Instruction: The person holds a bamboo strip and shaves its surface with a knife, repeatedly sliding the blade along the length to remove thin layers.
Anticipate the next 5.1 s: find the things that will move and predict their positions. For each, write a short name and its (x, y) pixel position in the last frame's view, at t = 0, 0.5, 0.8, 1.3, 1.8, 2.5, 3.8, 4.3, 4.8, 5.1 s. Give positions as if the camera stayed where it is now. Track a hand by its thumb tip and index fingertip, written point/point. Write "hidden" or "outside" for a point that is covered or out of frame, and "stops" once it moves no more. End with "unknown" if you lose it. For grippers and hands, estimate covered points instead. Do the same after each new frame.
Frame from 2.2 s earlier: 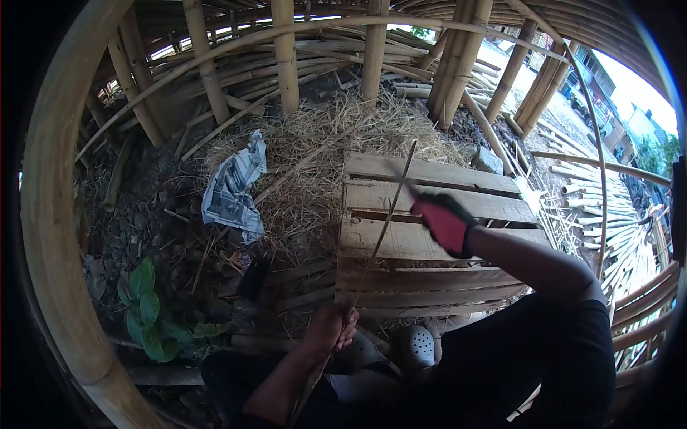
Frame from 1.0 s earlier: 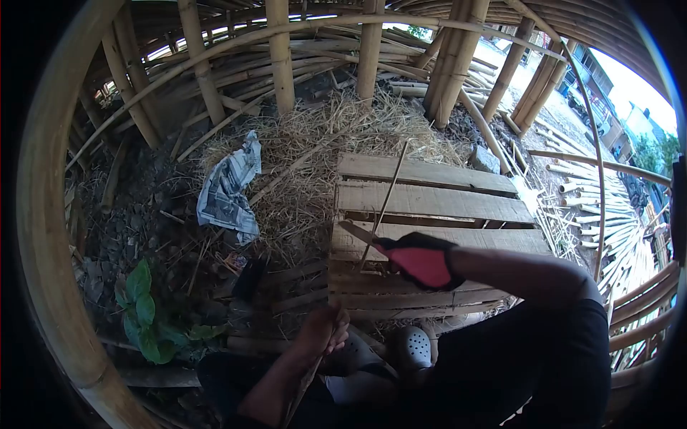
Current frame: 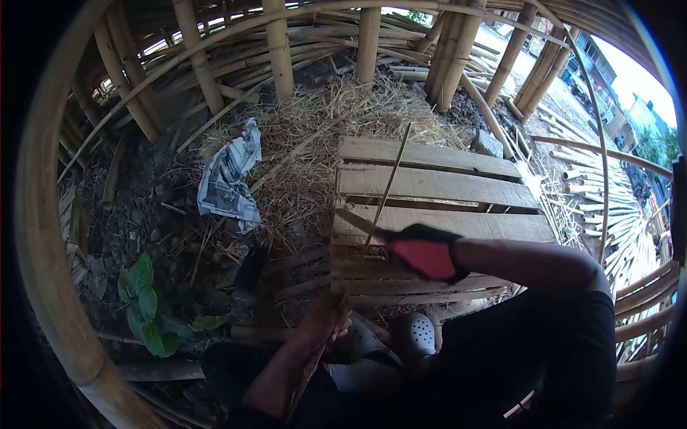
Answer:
long thin bamboo strip: (364, 253) (364, 252) (364, 253) (364, 254) (365, 239) (363, 243) (363, 245) (361, 243) (371, 244) (379, 228)
knife with green handle: (374, 231) (376, 221) (369, 235) (367, 234) (378, 199) (373, 200) (351, 248) (336, 268) (382, 188) (403, 150)
left hand: (340, 281)/(342, 311) (341, 282)/(345, 312) (342, 282)/(346, 310) (329, 322)/(334, 333) (343, 294)/(346, 311) (342, 282)/(347, 309) (341, 280)/(347, 308) (335, 279)/(348, 300) (342, 301)/(364, 328) (346, 305)/(357, 323)
right hand: (381, 215)/(393, 242) (379, 218)/(401, 250) (378, 229)/(399, 259) (383, 241)/(399, 262) (396, 207)/(394, 220) (392, 205)/(386, 205) (356, 233)/(380, 250) (341, 254)/(376, 280) (387, 168)/(408, 198) (412, 137)/(417, 158)

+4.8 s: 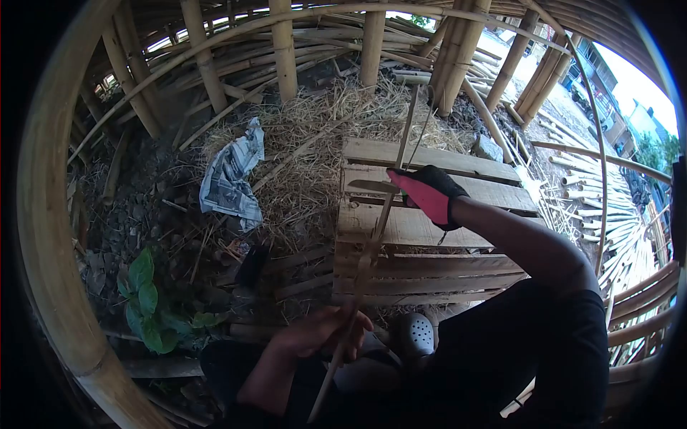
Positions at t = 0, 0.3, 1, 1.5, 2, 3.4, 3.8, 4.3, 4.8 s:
long thin bamboo strip: (375, 242) (383, 227) (386, 217) (386, 220) (381, 220) stops
knife with green handle: (386, 188) (407, 152) (404, 160) (404, 164) (382, 196) (390, 178) (384, 189) stops
left hand: (346, 298)/(366, 326) (350, 301)/(360, 320) (346, 284)/(352, 305) (345, 285)/(349, 309) (346, 289)/(346, 309) (345, 287)/(348, 304) stops
right hand: (392, 168)/(411, 199) (416, 139)/(420, 160) (412, 142)/(426, 175) (413, 151)/(427, 181) (389, 180)/(409, 212) (398, 159)/(415, 191) (390, 169)/(408, 201) (388, 166)/(392, 203) (385, 174)/(406, 206)

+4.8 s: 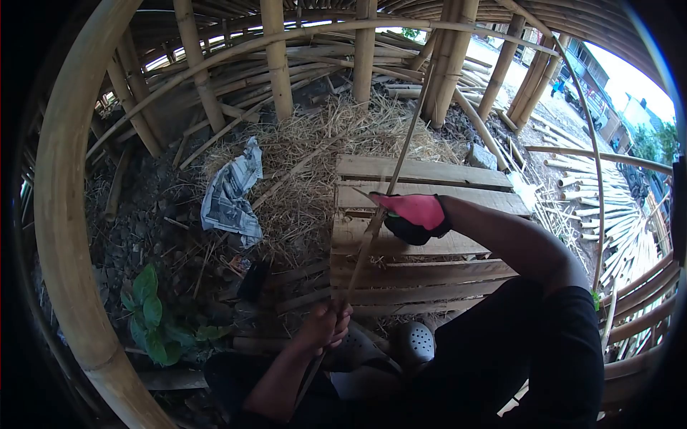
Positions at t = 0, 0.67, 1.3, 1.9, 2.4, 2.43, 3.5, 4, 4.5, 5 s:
long thin bamboo strip: (372, 230) (373, 228) (375, 226) (365, 251) stops
knife with green handle: (376, 202) (413, 186) (407, 165) (363, 280) (340, 303) (340, 300) (325, 311) (327, 301) (318, 316) (331, 320)
left hand: (339, 293)/(344, 314) (340, 297)/(344, 312) (344, 295)/(351, 313) (295, 285)/(310, 276) (332, 309)/(341, 313) (332, 308)/(341, 313) (314, 325)/(323, 325) (315, 314)/(322, 315) (308, 320)/(314, 322) (318, 322)/(328, 324)
right hand: (375, 189)/(396, 218) (421, 161)/(432, 178) (424, 155)/(439, 176) (379, 279)/(374, 266) (351, 306)/(351, 292) (355, 301)/(352, 290) (348, 313)/(356, 298) (351, 297)/(359, 290) (354, 318)/(357, 306) (364, 328)/(365, 315)

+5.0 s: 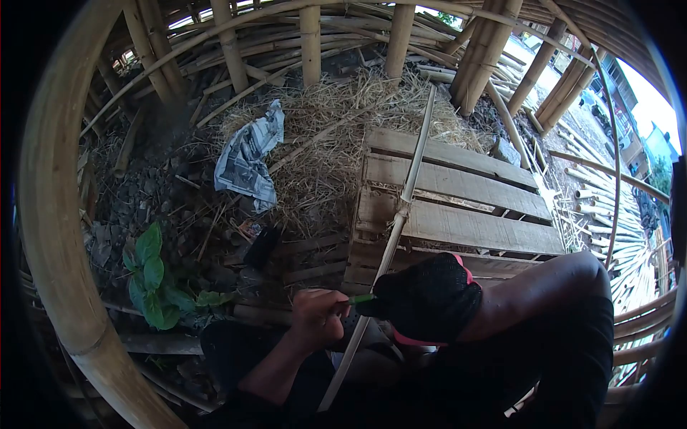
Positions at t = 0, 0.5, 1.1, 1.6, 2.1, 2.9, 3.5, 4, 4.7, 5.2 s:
long thin bamboo strip: (398, 224) (397, 230) (414, 235) (424, 238) (400, 245) (389, 258) (379, 259) (382, 263) (377, 247) (375, 254)
knife with green handle: (350, 301) (379, 192) (427, 175) (423, 143) (366, 248) (400, 244) (380, 245) (378, 251) (375, 259) (381, 246)
left hand: (333, 301)/(344, 305) (366, 295)/(363, 284) (362, 338)/(363, 331) (365, 338)/(382, 325) (350, 269)/(367, 269) (376, 302)/(377, 302) (358, 282)/(371, 298) (366, 287)/(382, 297) (360, 282)/(366, 299) (362, 274)/(369, 291)
right hand: (386, 314)/(389, 299) (417, 206)/(402, 205) (432, 185)/(425, 173) (435, 159)/(440, 160) (382, 258)/(376, 244) (407, 247)/(411, 234) (391, 238)/(412, 239) (381, 258)/(390, 247) (385, 269)/(400, 249) (390, 252)/(407, 231)

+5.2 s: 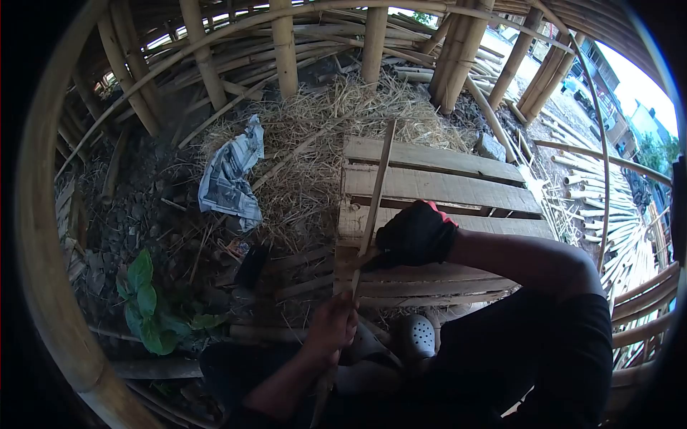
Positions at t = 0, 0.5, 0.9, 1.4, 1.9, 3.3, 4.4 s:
long thin bamboo strip: (357, 270) (355, 271) (352, 273) (373, 270) (368, 269) (373, 269) (375, 261)
knife with green handle: (365, 260) (367, 242) (358, 236) (404, 173) (370, 238) hidden (391, 155)
left hand: (348, 290)/(357, 305) (347, 288)/(357, 303) (351, 285)/(355, 292) (361, 299)/(368, 309) (356, 293)/(366, 310) (351, 302)/(361, 324) (353, 301)/(362, 323)
right hand: (374, 266)/(391, 242) (374, 237)/(395, 243) (359, 212)/(382, 223) (410, 161)/(428, 180) (378, 217)/(395, 223) (430, 133)/(443, 153) (406, 127)/(417, 156)

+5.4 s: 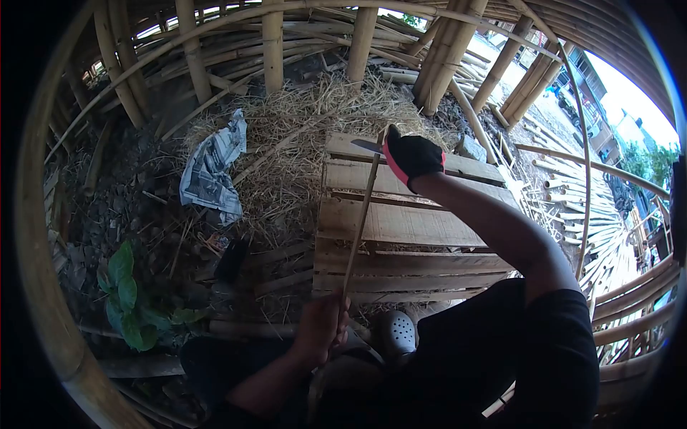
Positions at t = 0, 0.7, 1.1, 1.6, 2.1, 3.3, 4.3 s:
knife with green handle: (376, 147) (358, 181) (366, 168) (354, 204) (364, 173) (351, 211) (346, 231)
right hand: (384, 136)/(397, 163) (371, 162)/(379, 173) (378, 145)/(394, 174) (367, 175)/(383, 197) (369, 149)/(387, 178) (361, 191)/(376, 201) (355, 210)/(361, 206)

